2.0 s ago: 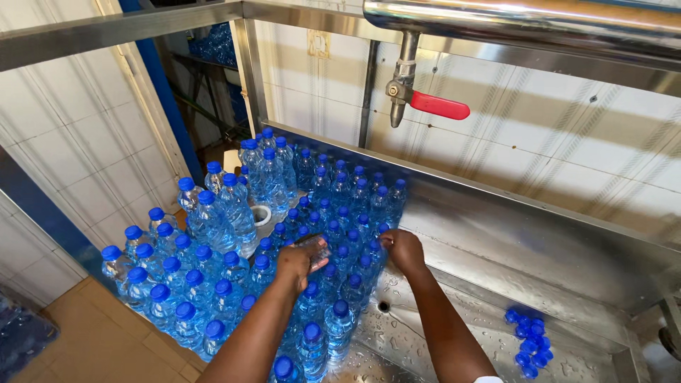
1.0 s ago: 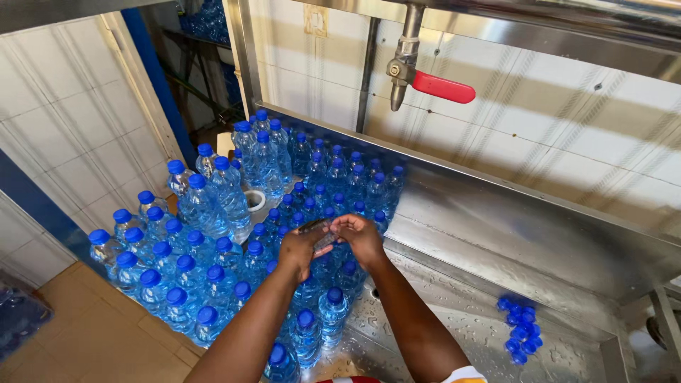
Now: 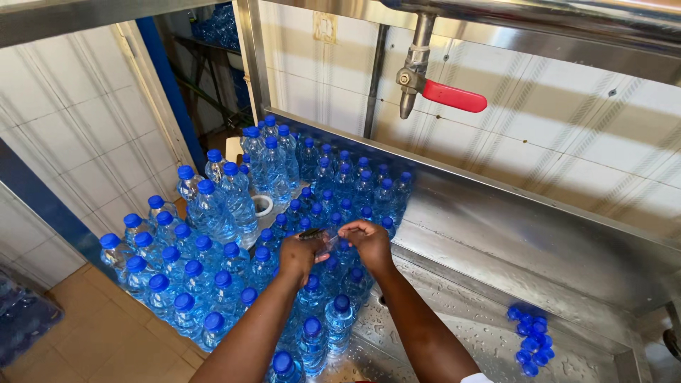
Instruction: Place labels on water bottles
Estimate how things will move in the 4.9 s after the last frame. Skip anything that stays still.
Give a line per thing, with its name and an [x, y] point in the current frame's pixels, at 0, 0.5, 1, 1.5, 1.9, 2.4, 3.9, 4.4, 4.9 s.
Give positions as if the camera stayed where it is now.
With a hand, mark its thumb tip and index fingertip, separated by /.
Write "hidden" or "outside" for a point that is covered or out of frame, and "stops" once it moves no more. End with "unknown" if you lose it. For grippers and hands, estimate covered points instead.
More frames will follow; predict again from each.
stack of clear plastic seal labels: [316, 238] [317, 240] [318, 239] [305, 239] [296, 229] [304, 229] [286, 230] [269, 230] [273, 228]
clear plastic seal label: [333, 239] [335, 242] [333, 246] [392, 222] hidden hidden hidden hidden hidden
clear plastic seal label: hidden hidden hidden hidden hidden hidden [304, 229] [315, 244] hidden
left hand: [326, 241]/[326, 234] [330, 243]/[330, 237] [329, 243]/[331, 242] [310, 226]/[308, 228] [300, 219]/[298, 218] [312, 221]/[310, 219] [301, 230]/[295, 234] [286, 224]/[278, 224] [283, 222]/[277, 219]
right hand: [342, 234]/[341, 228] [344, 237]/[343, 232] [341, 250]/[337, 246] [392, 224]/[389, 224] [390, 223]/[383, 209] [316, 224]/[318, 219] [308, 230]/[309, 226] [315, 247]/[311, 246] [312, 267]/[305, 253]

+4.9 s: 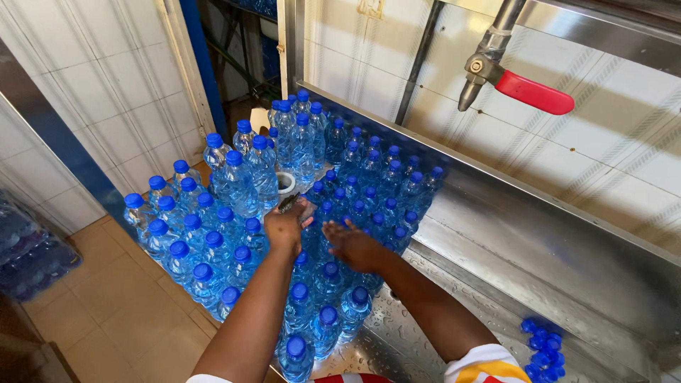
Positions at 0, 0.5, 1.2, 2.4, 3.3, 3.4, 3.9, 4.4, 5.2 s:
stack of clear plastic seal labels: [294, 205] [299, 205] [287, 208] [296, 201] [278, 199] [277, 200] [280, 197] [284, 200] [267, 202]
clear plastic seal label: hidden hidden [310, 220] [314, 198] [319, 212] [316, 211] hidden hidden hidden
left hand: [305, 201]/[298, 197] [316, 208]/[313, 202] [306, 208]/[295, 212] [312, 205]/[301, 211] [291, 191]/[285, 192] [285, 192]/[280, 194] [286, 190]/[283, 193] [302, 194]/[295, 195] [281, 197]/[274, 196]
right hand: [328, 250]/[322, 235] [318, 206]/[316, 199] [310, 207]/[305, 210] [321, 192]/[317, 186] [321, 215]/[317, 214] [315, 217]/[312, 214] [313, 206]/[306, 192] [310, 186]/[310, 180] [300, 201]/[298, 194]

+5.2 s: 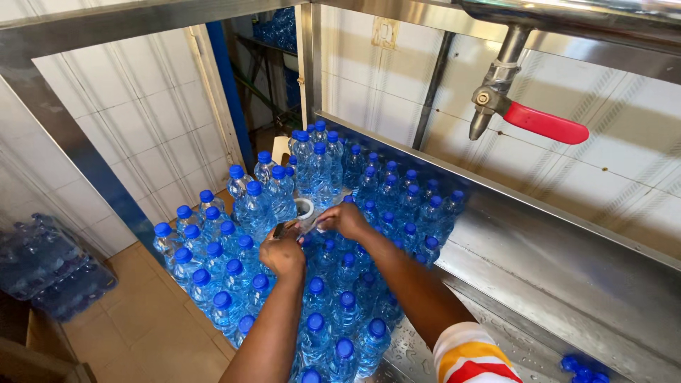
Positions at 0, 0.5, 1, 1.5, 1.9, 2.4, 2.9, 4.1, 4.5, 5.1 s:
stack of clear plastic seal labels: [284, 230] [285, 229] [289, 228] [310, 227] [316, 226] [308, 226] [297, 225] [319, 227] [317, 230] [317, 233]
clear plastic seal label: hidden hidden hidden hidden [335, 219] [343, 214] [320, 216] hidden hidden hidden
left hand: [298, 225]/[291, 224] [298, 220]/[293, 225] [302, 218]/[299, 221] [326, 223]/[321, 222] [330, 220]/[325, 218] [322, 219]/[317, 217] [317, 218]/[311, 214] [336, 221]/[334, 221] [332, 230]/[331, 226] [315, 227]/[315, 219]
right hand: [317, 228]/[315, 220] [295, 235]/[298, 234] [321, 250]/[312, 227] [326, 229]/[328, 213] [336, 216]/[335, 212] [346, 209]/[343, 204] [317, 223]/[316, 220] [338, 220]/[337, 212] [348, 227]/[340, 220] [345, 224]/[342, 218]

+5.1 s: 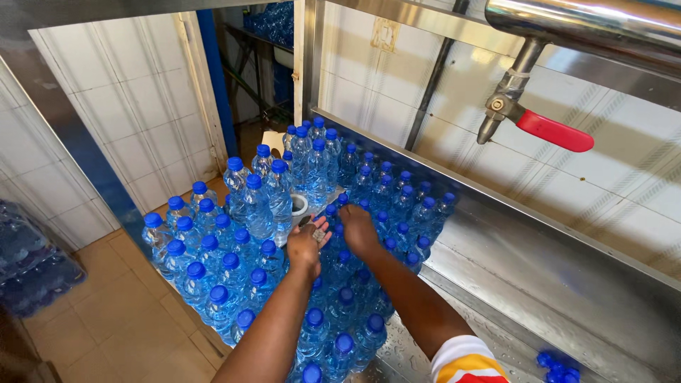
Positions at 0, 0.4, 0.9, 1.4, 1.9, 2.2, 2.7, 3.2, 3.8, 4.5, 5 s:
clear plastic seal label: hidden hidden hidden [333, 217] [335, 201] [328, 204] [338, 202] hidden hidden hidden hidden
clear plastic seal label: hidden hidden hidden hidden hidden hidden hidden hidden [329, 217] [355, 212] [358, 211]
left hand: [313, 224]/[312, 216] [315, 218]/[315, 211] [314, 217]/[316, 211] [328, 217]/[321, 214] [320, 217]/[313, 218] [312, 216]/[305, 216] [317, 215]/[309, 216] [315, 215]/[306, 217] [325, 218]/[320, 216] stops
right hand: [340, 223]/[338, 217] [342, 241]/[334, 221] [337, 218]/[334, 213] [334, 218]/[336, 211] [345, 197]/[341, 191] [331, 203]/[327, 201] [341, 206]/[337, 202] [324, 220]/[321, 210] [327, 219]/[328, 214] [358, 212]/[352, 208] [357, 210]/[355, 207]

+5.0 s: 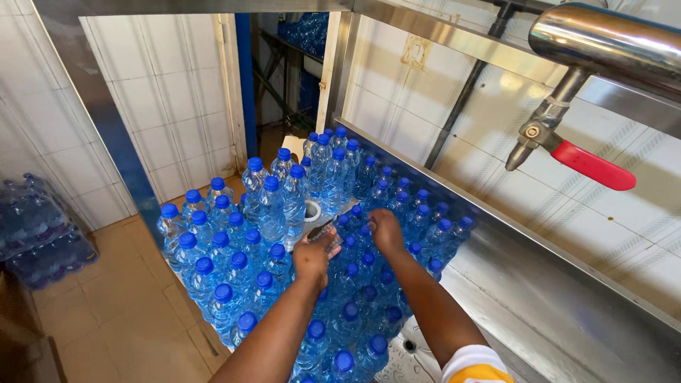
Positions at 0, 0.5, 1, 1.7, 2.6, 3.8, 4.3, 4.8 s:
stack of clear plastic seal labels: [322, 233] [326, 234] [326, 233] [320, 233] [318, 230] [326, 235] [326, 235] [337, 238]
left hand: [333, 229]/[326, 226] [328, 225]/[326, 222] [331, 225]/[329, 223] [331, 232]/[327, 226] [331, 227]/[327, 223] [338, 236]/[335, 229] [335, 231]/[337, 228] [347, 232]/[344, 232]
right hand: [369, 223]/[368, 220] [349, 240]/[357, 219] [334, 235]/[337, 222] [343, 236]/[336, 232] [338, 213]/[348, 203] [384, 216]/[380, 215] [383, 216]/[376, 219] [376, 219]/[385, 197]

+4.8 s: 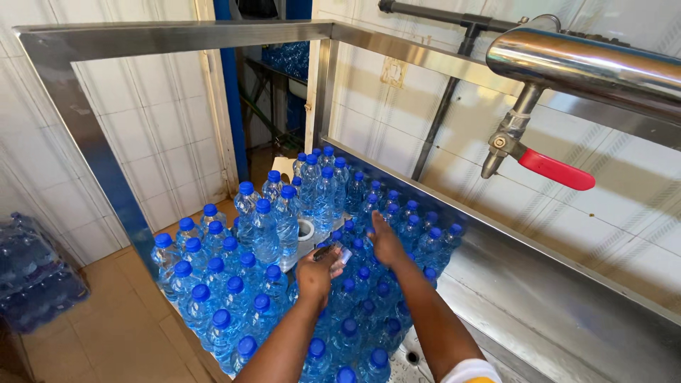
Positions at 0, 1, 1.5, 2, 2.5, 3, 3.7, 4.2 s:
stack of clear plastic seal labels: [330, 254] [344, 266] [340, 262] [343, 262] [345, 264] [339, 264] [336, 262] [342, 261]
clear plastic seal label: hidden hidden hidden hidden [361, 263] [385, 251] hidden hidden
left hand: [339, 248]/[337, 248] [358, 270]/[357, 270] [351, 257]/[346, 256] [355, 258]/[353, 257] [359, 267]/[356, 262] [350, 264]/[348, 260] [343, 255]/[344, 254] [348, 255]/[353, 253]
right hand: [367, 233]/[374, 211] [381, 264]/[374, 260] [366, 266]/[370, 262] [357, 263]/[359, 251] [365, 264]/[368, 259] [392, 253]/[385, 245] [371, 258]/[372, 249] [355, 261]/[358, 254]

